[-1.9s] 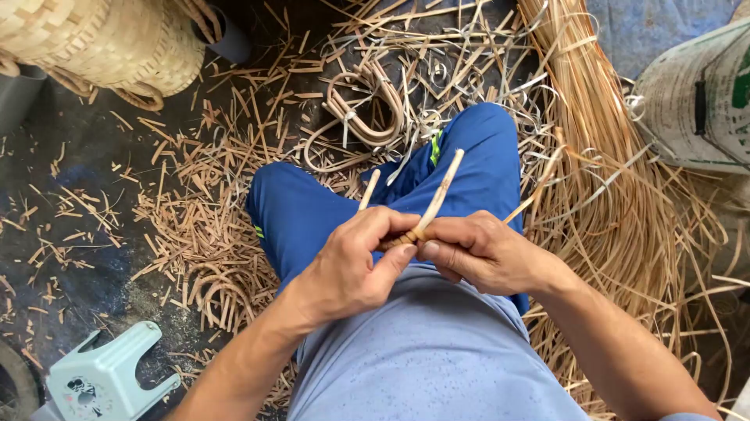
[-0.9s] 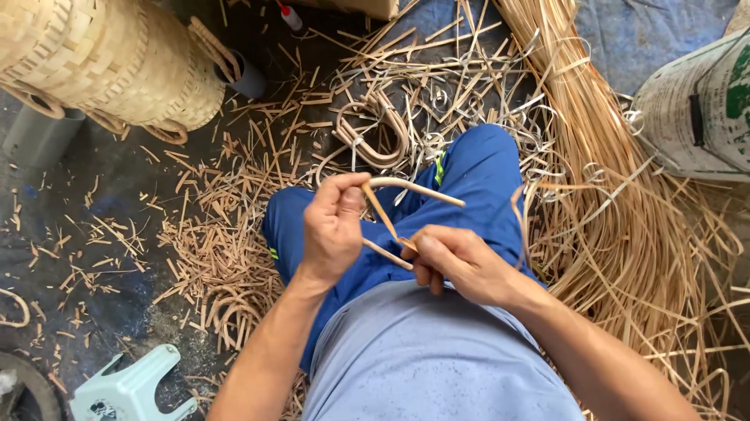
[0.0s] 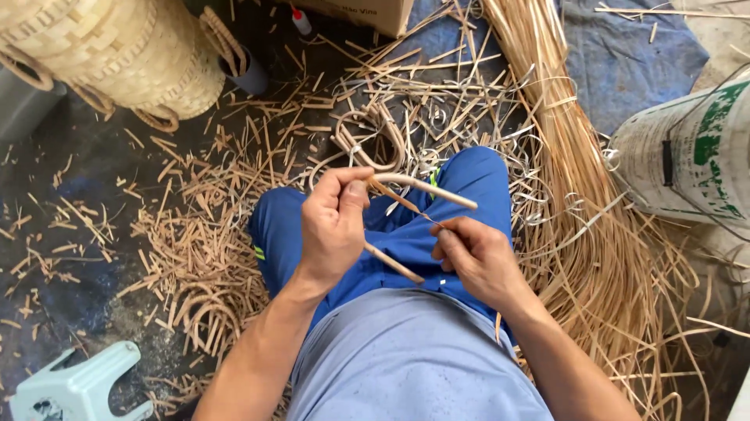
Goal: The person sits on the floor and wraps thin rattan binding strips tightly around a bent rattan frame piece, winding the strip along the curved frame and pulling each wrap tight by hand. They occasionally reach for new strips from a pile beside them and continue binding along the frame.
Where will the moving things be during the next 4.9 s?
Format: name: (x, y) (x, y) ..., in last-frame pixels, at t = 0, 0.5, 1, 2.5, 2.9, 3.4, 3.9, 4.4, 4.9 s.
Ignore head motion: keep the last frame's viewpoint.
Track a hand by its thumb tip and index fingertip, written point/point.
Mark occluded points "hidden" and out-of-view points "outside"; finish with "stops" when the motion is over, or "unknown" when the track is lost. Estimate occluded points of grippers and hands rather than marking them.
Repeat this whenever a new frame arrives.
U-shaped rattan frame piece: (375, 179) (379, 180) (379, 172) (400, 211) (398, 223) (400, 219) (388, 211) (401, 221) (391, 222)
thin rattan binding strip: (427, 216) (444, 203) (458, 199) (419, 277) (403, 235) (413, 252) (416, 236) (426, 251) (413, 275)
left hand: (361, 183)/(369, 174) (363, 187)/(371, 176) (361, 180)/(372, 166) (385, 211)/(397, 206) (388, 222)/(394, 220) (392, 216)/(402, 211) (375, 209)/(385, 207) (387, 221)/(395, 215) (377, 225)/(386, 218)
right hand: (442, 238)/(434, 237) (464, 228)/(462, 220) (489, 220)/(490, 211) (442, 326)/(435, 309) (416, 247)/(414, 253) (452, 285)/(438, 278) (432, 252)/(432, 245) (454, 280)/(459, 280) (435, 318)/(430, 312)

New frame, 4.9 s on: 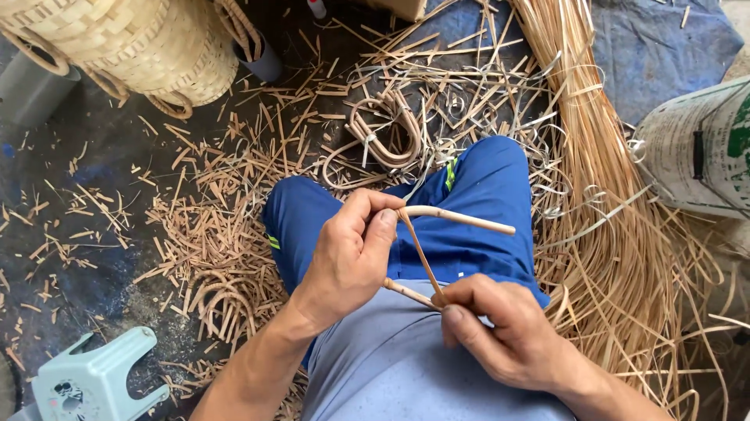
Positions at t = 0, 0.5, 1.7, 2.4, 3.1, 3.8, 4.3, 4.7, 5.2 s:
U-shaped rattan frame piece: (404, 212) (408, 224) (403, 220) (401, 212) (418, 211) (402, 245) (399, 249) (403, 248) (412, 241)
thin rattan binding strip: (427, 267) hidden (409, 250) (409, 233) (458, 280) (431, 212) (429, 203) (431, 198) (440, 210)
left hand: (390, 214)/(400, 208) (396, 226)/(408, 219) (393, 220)/(404, 214) (389, 213)/(401, 204) (411, 214)/(417, 205) (409, 205)/(419, 200) (404, 195)/(412, 191) (408, 191)/(415, 187) (424, 203)/(434, 199)
right hand: (449, 311)/(443, 305) (430, 245)/(428, 253) (429, 293)/(416, 273) (438, 281)/(420, 251) (435, 226)/(419, 219) (439, 219)/(428, 226) (437, 208)/(433, 220) (439, 205)/(428, 213) (443, 217)/(428, 217)

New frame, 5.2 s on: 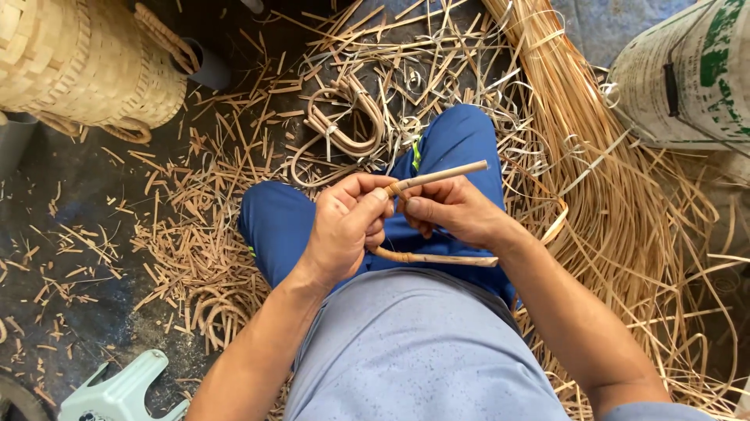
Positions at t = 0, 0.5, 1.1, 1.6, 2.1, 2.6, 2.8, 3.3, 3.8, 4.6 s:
U-shaped rattan frame piece: (377, 234) (398, 188) (401, 199) (393, 194) (397, 189) (363, 156) (330, 143) (336, 140) (321, 137) (359, 172)
thin rattan binding strip: (403, 196) (415, 208) (443, 269) (464, 283) (475, 274) (433, 287) (454, 228) (470, 196) (436, 190) (477, 212)
brass-handled scissors: hidden hidden hidden (495, 217) (544, 230) (642, 257) (636, 254) (509, 324) (448, 261) (438, 231)
left hand: (382, 193)/(394, 187) (390, 199)/(394, 183) (394, 205)/(394, 196) (385, 200)/(386, 191) (389, 193)/(389, 186) (351, 160)/(353, 154) (322, 148)/(327, 143) (325, 145)/(329, 137) (314, 141)/(320, 135) (351, 176)/(354, 172)
right hand: (409, 203)/(396, 205) (425, 220)/(418, 229) (570, 230)/(584, 217) (509, 241)/(507, 241) (518, 253)/(516, 264) (605, 268)/(632, 249) (645, 295)/(676, 283) (512, 374)/(507, 318) (438, 300)/(461, 274) (415, 253)/(429, 256)

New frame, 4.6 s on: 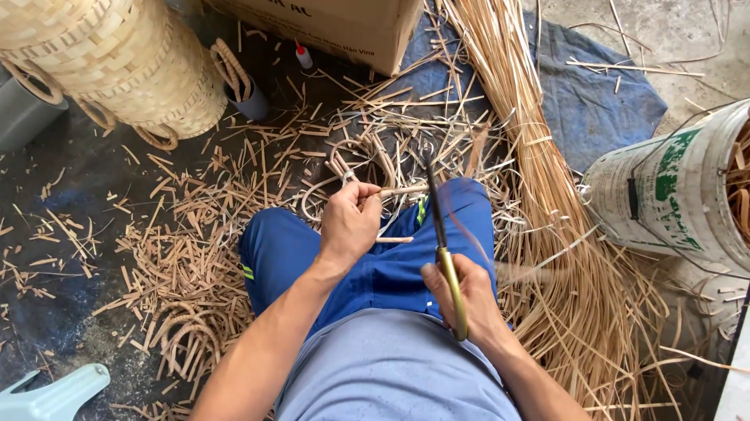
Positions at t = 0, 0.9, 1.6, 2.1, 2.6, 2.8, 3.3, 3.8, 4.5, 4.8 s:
U-shaped rattan frame piece: (383, 193) (410, 257) (409, 257) (410, 261) (409, 265) (408, 265) (424, 255) (421, 257) (424, 261) (425, 261)
thin rattan binding strip: (478, 246) (470, 240) (505, 242) stops
brass-handled scissors: (444, 255) (524, 222) stops
left hand: (377, 194)/(378, 192) (413, 270)/(421, 267) (423, 287)/(429, 272) (423, 296)/(432, 285) (427, 301)/(436, 291) (428, 297)/(438, 284) (438, 276)/(445, 266) (441, 275)/(450, 258) (442, 278)/(448, 256) (441, 280)/(448, 268)
right hand: (424, 269)/(432, 278) (447, 287)/(446, 271) (449, 299)/(450, 285) (478, 275)/(461, 276) (453, 302)/(458, 306) (452, 297)/(461, 304) (458, 280)/(461, 275) (460, 276)/(450, 267) (466, 286)/(451, 276) (467, 288)/(455, 284)

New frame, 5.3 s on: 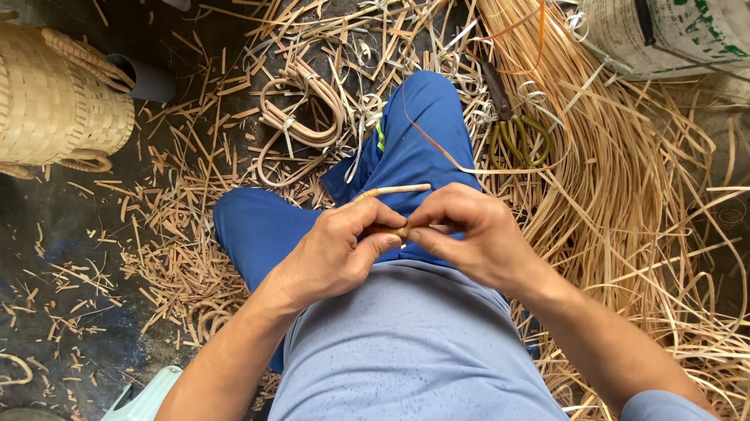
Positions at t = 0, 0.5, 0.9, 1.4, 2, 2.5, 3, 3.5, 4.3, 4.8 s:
left hand: (392, 237)/(397, 224) (400, 241)/(402, 230) (396, 241)/(398, 230) (400, 242)/(402, 231) (400, 239)/(403, 228) (402, 244)/(403, 233) (397, 232)/(400, 226) (395, 224)/(393, 223) (404, 247)/(407, 242) (395, 242)/(394, 237)
right hand: (413, 239)/(414, 230) (425, 219)/(420, 223) (421, 234)/(420, 229) (427, 228)/(424, 224) (426, 237)/(413, 225) (420, 243)/(421, 236) (408, 236)/(412, 225) (399, 234)/(404, 213) (429, 246)/(420, 233) (410, 260)/(397, 231)

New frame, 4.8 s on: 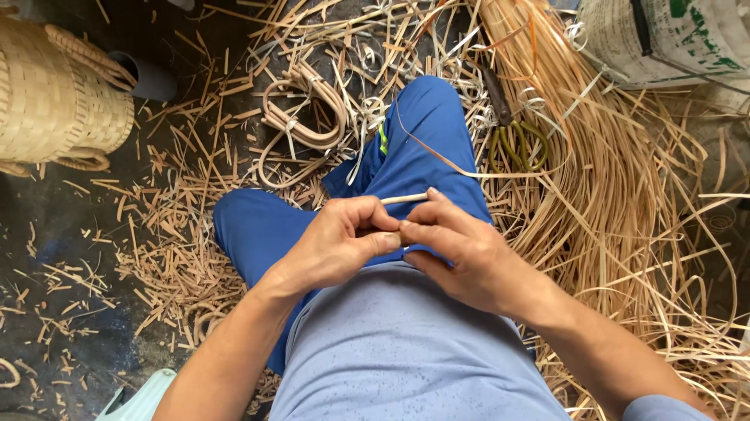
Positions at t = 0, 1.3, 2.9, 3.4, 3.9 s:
right hand: (413, 259)/(402, 229) (416, 261)/(406, 246) unknown

